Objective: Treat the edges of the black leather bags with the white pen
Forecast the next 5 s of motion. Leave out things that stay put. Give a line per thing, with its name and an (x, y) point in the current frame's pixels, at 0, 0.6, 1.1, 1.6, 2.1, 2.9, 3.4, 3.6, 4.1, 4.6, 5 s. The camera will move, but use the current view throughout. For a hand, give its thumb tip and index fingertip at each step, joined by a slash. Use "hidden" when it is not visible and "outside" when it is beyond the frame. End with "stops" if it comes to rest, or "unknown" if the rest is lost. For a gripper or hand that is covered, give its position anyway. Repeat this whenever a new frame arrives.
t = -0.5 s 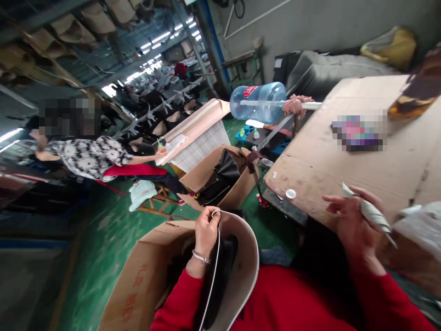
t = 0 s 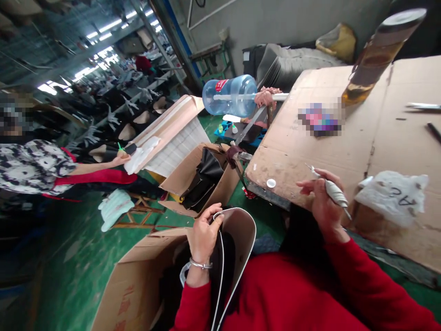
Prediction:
black leather bag with beige lining: (227, 268) (230, 248) (257, 246) (257, 242) (257, 242) (260, 241) (262, 243) (262, 244) (265, 250) (254, 248) (233, 249)
white pen: (333, 191) (321, 185) (299, 183) (293, 188) (295, 186) (299, 186) (295, 187) (294, 188) (290, 186) (313, 180) (315, 183)
left hand: (222, 215)/(222, 210) (228, 213)/(229, 212) (261, 208)/(261, 209) (263, 202)/(260, 202) (264, 203)/(262, 201) (266, 204)/(261, 202) (268, 204)/(263, 203) (268, 204)/(264, 203) (271, 207)/(267, 206) (256, 204)/(253, 204) (232, 204)/(230, 201)
right hand: (318, 179)/(315, 172) (299, 180)/(298, 178) (284, 180)/(284, 184) (280, 185)/(281, 188) (282, 183)/(283, 188) (284, 191)/(284, 196) (281, 193)/(280, 198) (281, 194)/(280, 198) (279, 192)/(279, 198) (296, 179)/(292, 182) (297, 179)/(292, 178)

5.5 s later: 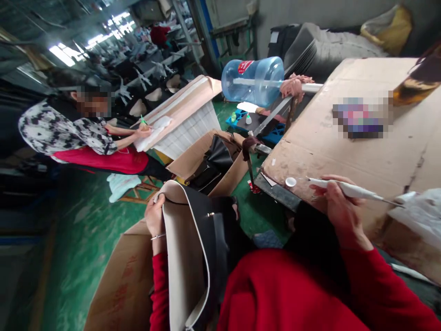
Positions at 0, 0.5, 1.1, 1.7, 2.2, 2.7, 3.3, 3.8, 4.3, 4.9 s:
black leather bag with beige lining: (195, 256) (193, 252) (195, 247) (190, 241) (172, 251) (205, 254) (194, 260) (221, 246) (234, 261) (233, 252)
white pen: (350, 190) (353, 195) (237, 274) (251, 234) (251, 221) (243, 227) (248, 216) (269, 195) (259, 210) (264, 203)
left hand: (165, 193)/(166, 191) (155, 200)/(158, 198) (158, 199)/(158, 196) (123, 226)/(116, 226) (90, 278)/(69, 284) (146, 271)/(140, 265) (167, 222)/(170, 204) unknown
right hand: (327, 182)/(323, 179) (333, 185)/(336, 177) (220, 294)/(209, 274) (237, 245)/(238, 231) (240, 228)/(234, 219) (239, 234)/(231, 229) (242, 227)/(236, 219) (253, 203)/(260, 192) (246, 216)/(250, 210) (250, 204)/(255, 201)

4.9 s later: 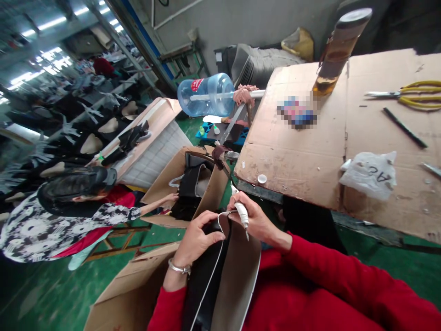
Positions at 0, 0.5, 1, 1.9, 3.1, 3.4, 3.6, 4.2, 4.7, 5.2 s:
black leather bag with beige lining: (224, 276) (236, 274) (241, 267) (263, 231) (269, 237) (269, 239) (270, 239) (258, 238) (261, 236) (265, 238)
white pen: (241, 211) (238, 214) (243, 211) (293, 178) (301, 179) (297, 179) stops
left hand: (226, 234)/(222, 222) (231, 226)/(231, 213) (233, 218)/(234, 217) (262, 194)/(260, 195) (270, 197)/(268, 197) (269, 198)/(270, 199) (271, 200)/(272, 203) (259, 195)/(258, 196) (260, 190)/(256, 192) (265, 192)/(261, 194)
right hand: (228, 216)/(232, 211) (228, 219)/(231, 214) (231, 214)/(231, 210) (278, 176)/(276, 176) (286, 180)/(283, 188) (283, 181)/(282, 191) (282, 181)/(282, 191) (279, 176)/(277, 177) (278, 177)/(276, 179) (280, 181)/(278, 186)

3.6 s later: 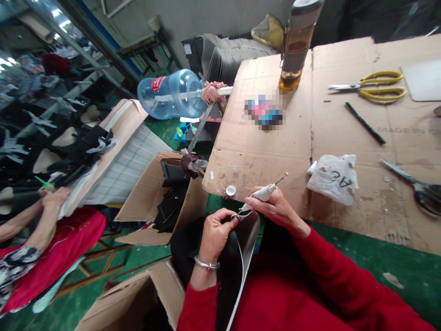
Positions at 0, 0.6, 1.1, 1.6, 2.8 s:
black leather bag with beige lining: (238, 267) (227, 263) (230, 262) (233, 265) (237, 273)
white pen: (262, 194) (261, 192) (260, 192) (261, 193) (270, 188)
left hand: (239, 218)/(241, 220) (229, 211)/(229, 211) (228, 206)/(227, 207) (233, 210)/(232, 209) (234, 213)/(233, 214)
right hand: (247, 199)/(249, 208) (244, 192)/(244, 192) (243, 193)/(244, 194) (245, 197)/(246, 202) (252, 189)/(253, 195)

